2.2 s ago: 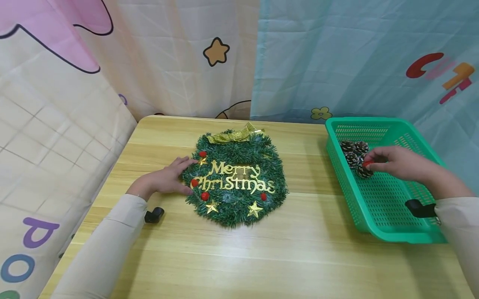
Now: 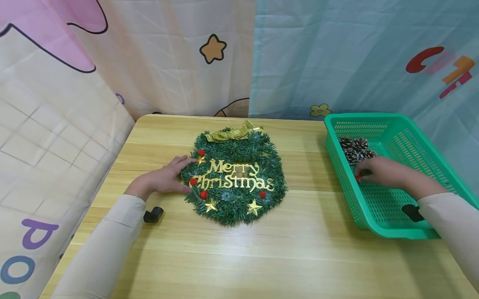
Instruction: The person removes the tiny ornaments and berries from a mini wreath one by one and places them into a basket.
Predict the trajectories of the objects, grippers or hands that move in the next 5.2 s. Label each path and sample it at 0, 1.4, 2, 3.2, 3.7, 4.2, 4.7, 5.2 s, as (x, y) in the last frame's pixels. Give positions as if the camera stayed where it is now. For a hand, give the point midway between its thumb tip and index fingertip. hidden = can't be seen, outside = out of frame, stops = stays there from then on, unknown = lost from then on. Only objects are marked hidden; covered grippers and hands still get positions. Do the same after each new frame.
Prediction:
right hand: (356, 181) (356, 180) (361, 171) (365, 173) (348, 183) (333, 190) (308, 195) (284, 194)

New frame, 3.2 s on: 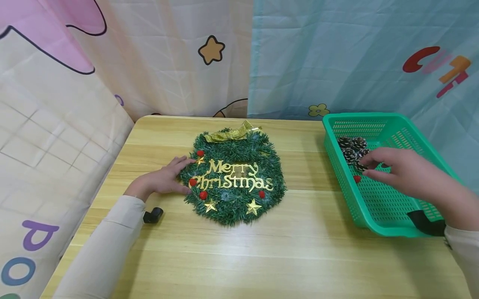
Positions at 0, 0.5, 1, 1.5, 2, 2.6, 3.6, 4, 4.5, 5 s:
right hand: (363, 172) (347, 182) (331, 188) (307, 194) (283, 193) (267, 193) (257, 194) stops

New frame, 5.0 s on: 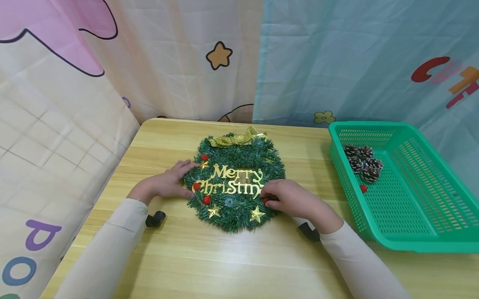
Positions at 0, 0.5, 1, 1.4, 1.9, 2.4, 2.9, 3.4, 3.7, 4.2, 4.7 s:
small red berry: (266, 200) (266, 200) (266, 201) (265, 201) (265, 201) (266, 201) (267, 199) (267, 198) (270, 196) (276, 193) (280, 192)
right hand: (263, 204) (263, 205) (263, 204) (263, 205) (264, 205) (264, 204) (265, 203) (265, 203) (268, 200) (274, 196) (277, 196)

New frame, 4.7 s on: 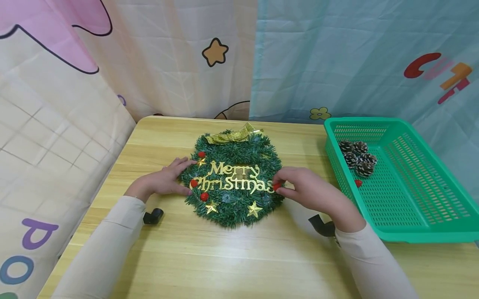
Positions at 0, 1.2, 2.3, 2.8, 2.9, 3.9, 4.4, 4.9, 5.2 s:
small red berry: (276, 187) (302, 187) (348, 183) (365, 176) (366, 175) (363, 177) (369, 176) (371, 181) (370, 180)
right hand: (274, 191) (300, 192) (347, 190) (364, 181) (366, 180) (361, 180) (367, 180) (370, 184) (368, 184)

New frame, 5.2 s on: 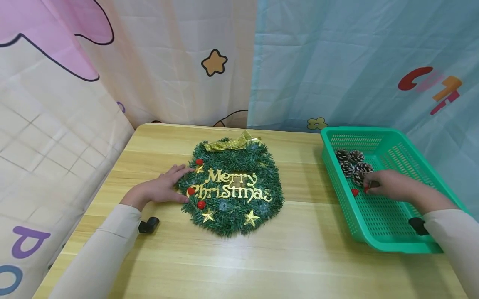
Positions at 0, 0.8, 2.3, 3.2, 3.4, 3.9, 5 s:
right hand: (365, 193) (362, 194) (372, 180) (343, 192) (331, 193) (302, 189) (255, 191)

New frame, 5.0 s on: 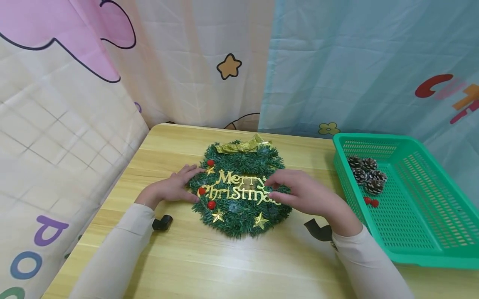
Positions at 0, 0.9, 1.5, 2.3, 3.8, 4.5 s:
right hand: (266, 193) (240, 190) (225, 192) (209, 207) stops

